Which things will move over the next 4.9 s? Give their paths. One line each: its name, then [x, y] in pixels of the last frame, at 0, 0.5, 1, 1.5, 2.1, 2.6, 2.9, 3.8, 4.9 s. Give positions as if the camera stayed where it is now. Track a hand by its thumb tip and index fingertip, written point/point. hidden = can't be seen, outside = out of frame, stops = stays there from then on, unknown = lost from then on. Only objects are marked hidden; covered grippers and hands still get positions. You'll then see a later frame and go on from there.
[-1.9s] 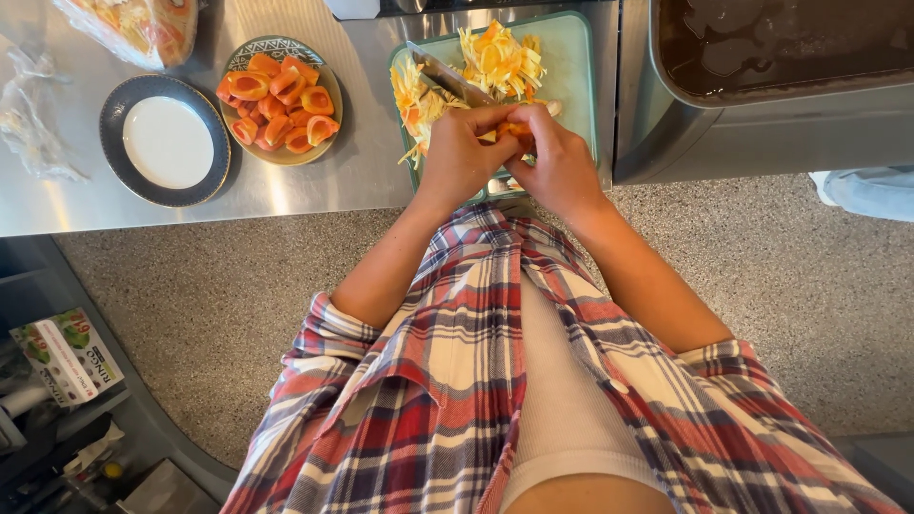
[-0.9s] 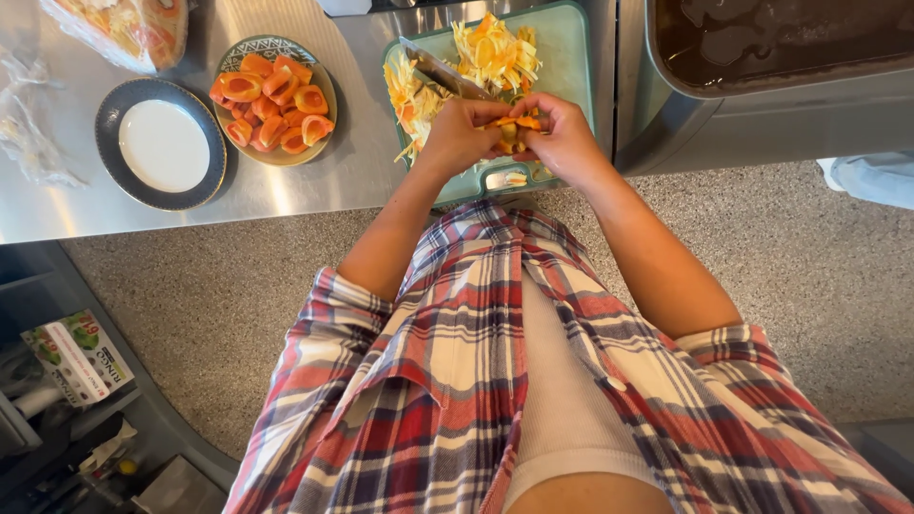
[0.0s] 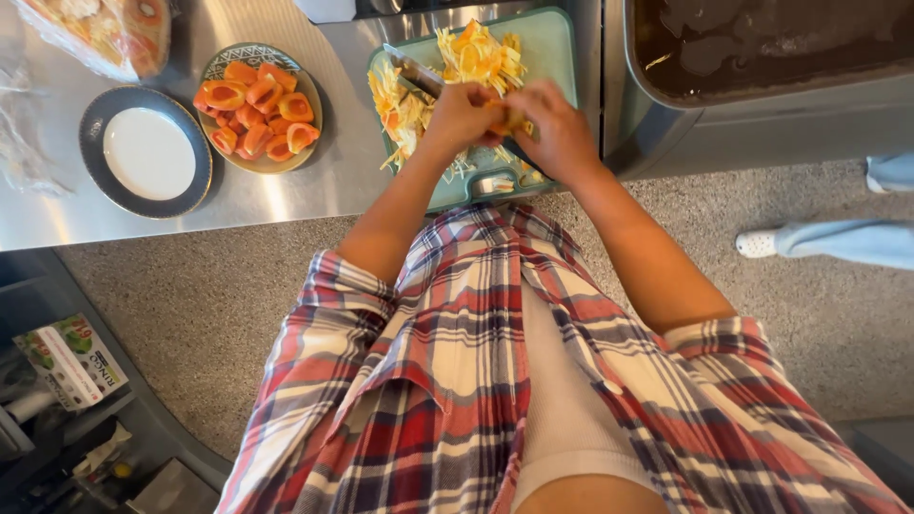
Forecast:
opened orange jackfruit pod: [506, 117] [470, 110] [283, 203] [171, 223] [144, 142] stops
jackfruit seed: [524, 127] [546, 111] hidden hidden hidden [524, 116] [524, 116] hidden hidden
fibrous jackfruit chunk: [401, 109] [401, 109] [401, 109] [401, 109] [401, 109] [401, 109] [396, 111] [380, 110] [355, 114]
left hand: [504, 107]/[499, 107] [477, 103]/[479, 91] [346, 179]/[344, 157] [283, 210]/[274, 192] [246, 220]/[240, 221] [389, 159]/[350, 113] [413, 138]/[364, 101] [397, 119]/[368, 54] [407, 165]/[409, 73]
right hand: [518, 126]/[515, 93] [522, 119]/[522, 107] [405, 181]/[395, 158] [293, 204]/[290, 177] [291, 210]/[290, 199] [416, 161]/[439, 134] [424, 153]/[444, 124] [443, 126]/[440, 115] [395, 159]/[406, 73]

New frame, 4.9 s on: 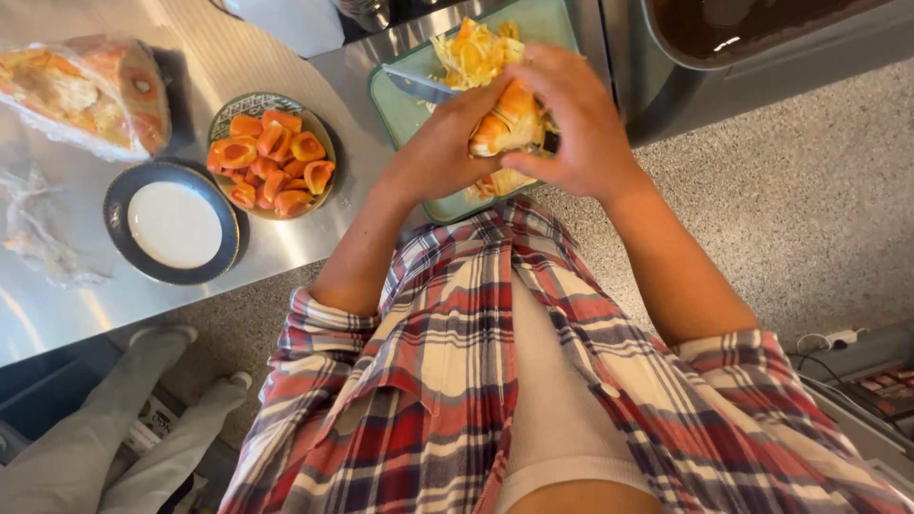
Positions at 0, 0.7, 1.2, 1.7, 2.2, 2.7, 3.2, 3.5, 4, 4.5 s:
fibrous jackfruit chunk: [508, 123] [504, 134] [507, 134] [521, 135] [503, 110] [497, 108] [501, 122] [502, 116] [507, 126] [509, 130]
left hand: [509, 163]/[511, 68] [506, 133]/[491, 101] [500, 129]/[491, 103] [518, 142]/[507, 106] [495, 154]/[485, 95] [504, 148]/[467, 60] [505, 160]/[482, 105] [506, 154]/[480, 96] [493, 144]/[493, 103] [490, 147]/[499, 118]
right hand: [502, 158]/[516, 68] [529, 126]/[520, 85] [541, 116]/[520, 86] [566, 73]/[548, 71] [502, 129]/[516, 63] [494, 110]/[518, 47] [504, 117]/[521, 59] [504, 111]/[524, 53] [495, 129]/[520, 57] [498, 128]/[509, 59]

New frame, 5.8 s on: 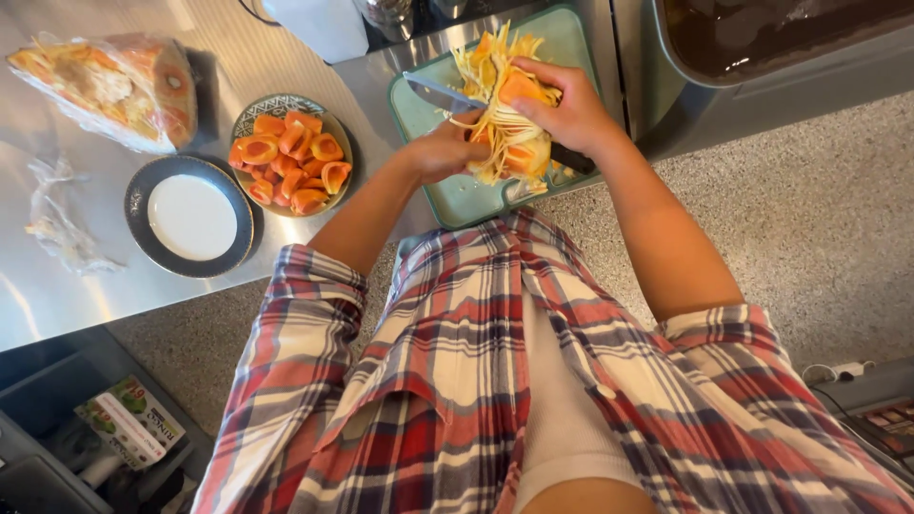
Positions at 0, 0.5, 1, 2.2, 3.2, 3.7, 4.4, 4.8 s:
fibrous jackfruit chunk: [517, 126] [520, 133] [517, 121] [521, 144] [516, 155] [499, 152] [438, 130] [412, 114]
whole orange jackfruit pod: hidden [470, 140] hidden [466, 132] [454, 152] [448, 161] [406, 139] [415, 135]
left hand: [495, 153]/[509, 119] [479, 158]/[502, 144] [487, 136]/[471, 87] [480, 121]/[496, 112] [515, 165]/[479, 152] [475, 137]/[454, 165] [394, 111]/[412, 124] [403, 108]/[420, 116]
right hand: [515, 105]/[513, 63] [527, 101]/[512, 76] [515, 95]/[541, 61] [558, 96]/[513, 81] [534, 117]/[530, 93] [519, 142]/[517, 88] [472, 130]/[469, 77] [444, 117]/[442, 75]

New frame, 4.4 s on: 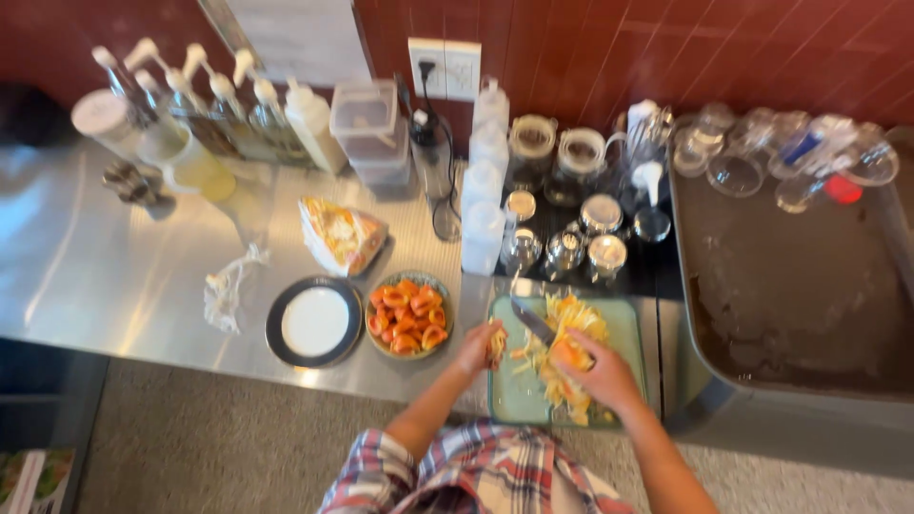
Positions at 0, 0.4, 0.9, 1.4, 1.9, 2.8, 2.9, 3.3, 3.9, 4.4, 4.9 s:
fibrous jackfruit chunk: [568, 364] [550, 344] [651, 333] stops
whole orange jackfruit pod: [496, 344] [504, 344] [523, 322] [529, 326] [519, 324] [551, 313] [567, 304] [655, 309] [690, 324] [684, 327] [671, 311]
left hand: [498, 322]/[504, 336] [505, 323]/[512, 333] [522, 322]/[530, 320] [520, 322]/[529, 322] [509, 326]/[510, 324] [554, 320]/[547, 313] [568, 316]/[562, 301] [639, 309]/[643, 302] [651, 280]/[639, 284] [652, 308]/[653, 294] [679, 317]/[691, 303]
right hand: [560, 366]/[569, 329] [540, 346]/[548, 318] [528, 338]/[528, 312] [530, 335]/[529, 313] [520, 331]/[517, 309] [553, 326]/[548, 302] [572, 318]/[572, 295] [648, 322]/[663, 302] [689, 328]/[705, 319] [685, 336]/[703, 319] [676, 330]/[684, 314]

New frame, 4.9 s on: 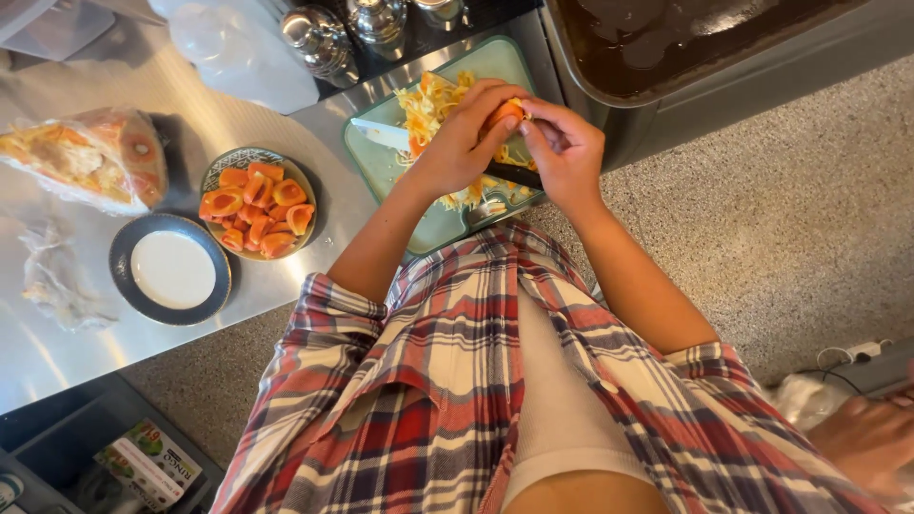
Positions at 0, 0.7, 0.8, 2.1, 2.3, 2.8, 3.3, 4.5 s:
whole orange jackfruit pod: [507, 113] [463, 143] [460, 143] [424, 145] [423, 141] [401, 145] [435, 176] [426, 159]
pale jackfruit fibre strip: hidden [480, 154] [479, 156] [460, 160] [462, 161] [535, 120] hidden hidden
left hand: [514, 121]/[523, 92] [468, 126]/[484, 130] [470, 130]/[483, 135] [409, 118]/[420, 134] [396, 112]/[412, 129] [377, 123]/[388, 110] [440, 174]/[452, 109] [422, 144]/[430, 142]
right hand: [523, 131]/[526, 106] [480, 162]/[495, 142] [480, 166]/[495, 147] [459, 168]/[483, 164] [463, 173]/[485, 172] [530, 126]/[545, 118] [476, 164]/[468, 137] [447, 168]/[444, 148]

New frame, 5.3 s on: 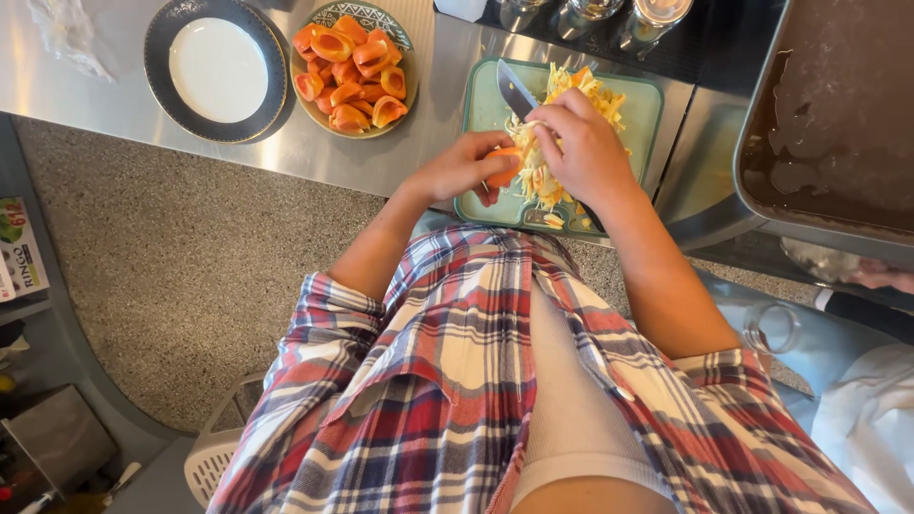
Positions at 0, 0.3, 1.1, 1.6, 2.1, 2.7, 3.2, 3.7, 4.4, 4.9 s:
fibrous jackfruit chunk: [540, 168] [540, 168] [540, 168] [583, 123] [579, 118] [568, 131] stops
whole orange jackfruit pod: [501, 166] [487, 146] [498, 107] [513, 122] [520, 102] [510, 83] [511, 80] [496, 82] [467, 104] [506, 118]
black-handled kitchen knife: [520, 97] [520, 97] [537, 87] [590, 111] [656, 90] [559, 75] [547, 74] [524, 84] [508, 147] [470, 99]
left hand: [514, 156]/[513, 162] [505, 142]/[504, 154] [516, 122]/[515, 97] [539, 133]/[521, 89] [537, 120]/[520, 86] [499, 75]/[521, 49] [501, 81]/[519, 61] [477, 75]/[497, 49] [447, 94]/[470, 81] [495, 119]/[512, 89]
right hand: [534, 127]/[532, 121] [542, 129]/[539, 123] [596, 183]/[613, 151] [612, 175]/[628, 148] [686, 186]/[692, 167] [548, 151]/[569, 138] [539, 156]/[555, 137] [514, 166]/[530, 147] [526, 203]/[532, 175] [523, 138]/[527, 98]

